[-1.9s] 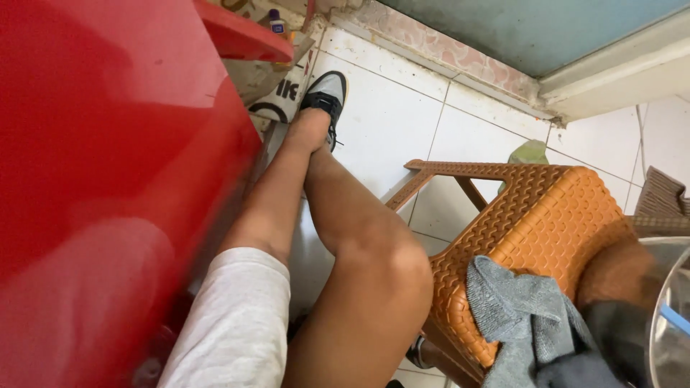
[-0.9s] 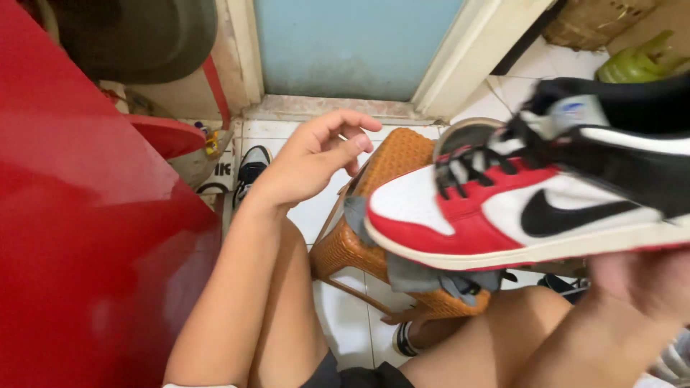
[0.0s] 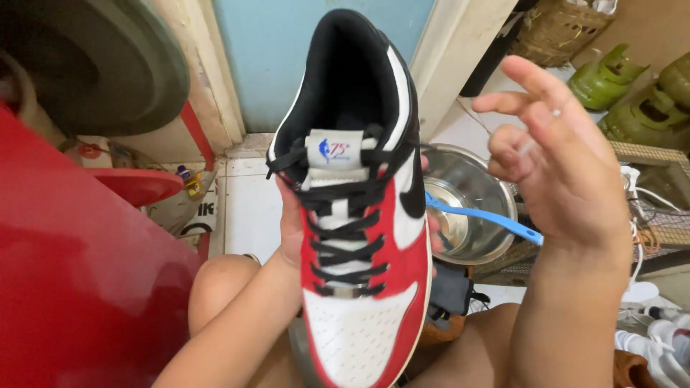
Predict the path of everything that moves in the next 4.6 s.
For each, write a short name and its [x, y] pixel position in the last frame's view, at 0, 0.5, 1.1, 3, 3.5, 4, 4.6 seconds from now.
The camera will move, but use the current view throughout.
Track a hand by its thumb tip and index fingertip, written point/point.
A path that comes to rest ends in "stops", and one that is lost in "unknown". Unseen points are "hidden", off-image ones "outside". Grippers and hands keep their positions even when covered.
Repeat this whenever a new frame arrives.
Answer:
red, white and black sneaker: [354, 205] [355, 188] [382, 207] [436, 217] [434, 216] [389, 260] [408, 246]
thin metal pick with white handle: hidden hidden hidden [472, 287] [467, 270] [588, 242] [473, 235]
left hand: [318, 160]/[405, 164] [313, 170]/[387, 166] [361, 206]/[382, 182] unknown
right hand: [531, 113]/[504, 69] [502, 198]/[489, 200] [436, 213]/[439, 202] [429, 252]/[431, 249] [442, 241]/[445, 241] [540, 202]/[545, 196] [458, 218]/[447, 214]

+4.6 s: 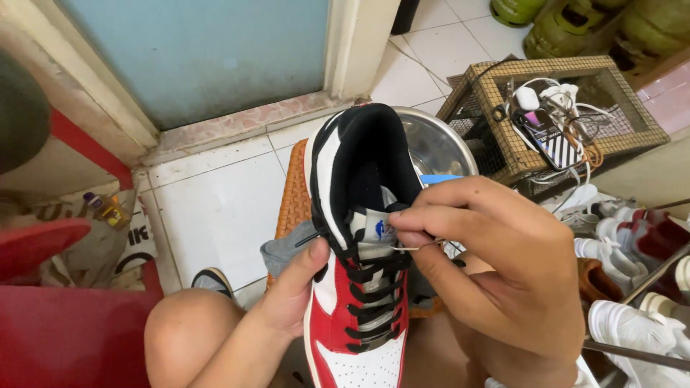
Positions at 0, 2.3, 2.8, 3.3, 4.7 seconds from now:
red, white and black sneaker: [361, 259] hidden [292, 204] [250, 198] [254, 187]
thin metal pick with white handle: [433, 242] [394, 209] [419, 176] [411, 204] [305, 260]
right hand: [412, 223]/[397, 222] [424, 196]/[384, 199] [448, 173]/[417, 176] [422, 204]/[413, 200] [355, 252]/[317, 255]

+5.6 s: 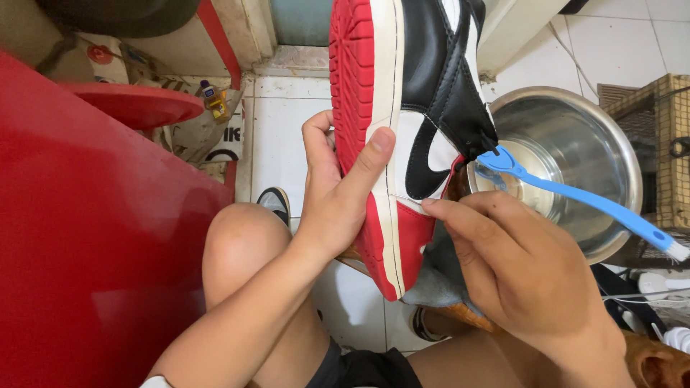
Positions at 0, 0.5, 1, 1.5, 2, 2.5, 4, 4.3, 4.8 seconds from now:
red, white and black sneaker: [408, 135] [408, 137] [419, 141] [401, 133] [395, 129] [398, 130] [311, 88] [285, 85] [291, 89]
thin metal pick with white handle: [416, 202] [423, 213] [415, 210] [473, 211] [487, 209] [489, 219] [514, 224] [518, 230] [521, 233]
left hand: [381, 138]/[351, 121] [390, 143]/[350, 119] [403, 151]/[359, 125] [376, 135]/[344, 117] [362, 131]/[340, 115] [366, 135]/[344, 120] [316, 107]/[316, 66] [304, 106]/[283, 63] [307, 111]/[284, 67]
right hand: [458, 226]/[430, 203] [472, 233]/[439, 214] [459, 233]/[428, 210] [505, 224]/[485, 207] [516, 218]/[504, 216] [515, 224]/[502, 222] [538, 237]/[529, 221] [540, 248]/[534, 230] [542, 250]/[534, 233]

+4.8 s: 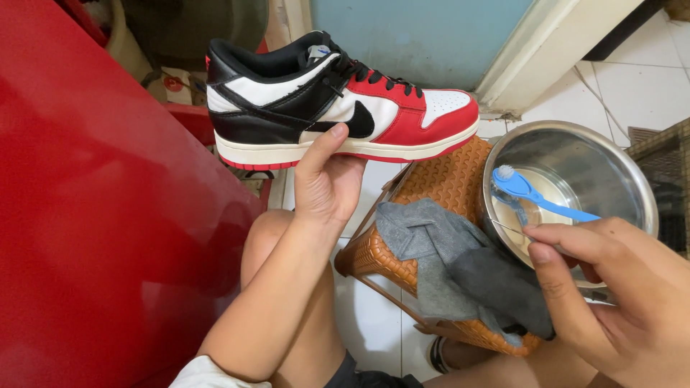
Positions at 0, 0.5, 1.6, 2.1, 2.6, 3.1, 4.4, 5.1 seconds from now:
red, white and black sneaker: [334, 110] [343, 134] [329, 189] [334, 196] [332, 201] [332, 201] [417, 185] [391, 145]
thin metal pick with white handle: [522, 232] [565, 238] [539, 229] [539, 233] [536, 234] [534, 232] [542, 222] [464, 232]
left hand: [346, 126]/[330, 93] [275, 109]/[335, 82] [348, 147]/[415, 140] [330, 167]/[369, 158] [325, 172]/[360, 161] [321, 177]/[353, 164] [369, 169]/[405, 154] [384, 146]/[381, 111]
right hand: [540, 247]/[533, 231] [580, 258]/[578, 234] [553, 245]/[550, 226] [552, 246]/[549, 230] [547, 246]/[544, 230] [546, 244]/[542, 228] [453, 271]/[528, 233] [399, 256]/[463, 246]

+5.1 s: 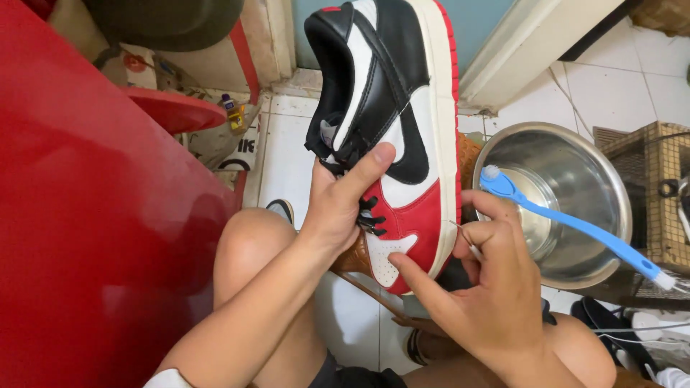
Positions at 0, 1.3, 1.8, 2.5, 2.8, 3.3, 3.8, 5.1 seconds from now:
red, white and black sneaker: [394, 145] [406, 165] [395, 164] [396, 163] [398, 164] [404, 164] [413, 188] [386, 162]
thin metal pick with white handle: [468, 239] [517, 230] [518, 231] [511, 243] [509, 242] [510, 243] [546, 223] [475, 249]
left hand: [388, 148]/[382, 107] [384, 166]/[397, 129] [379, 180]/[390, 133] [385, 179]/[393, 132] [389, 182]/[396, 137] [393, 185]/[400, 136] [404, 232]/[410, 153] [389, 147]/[392, 128]
right hand: [399, 263]/[468, 254] [529, 242]/[501, 243] [525, 243]/[518, 225] [514, 245]/[508, 233] [514, 244]/[507, 230] [512, 245]/[508, 231] [560, 240]/[554, 230] [485, 254]/[471, 247]

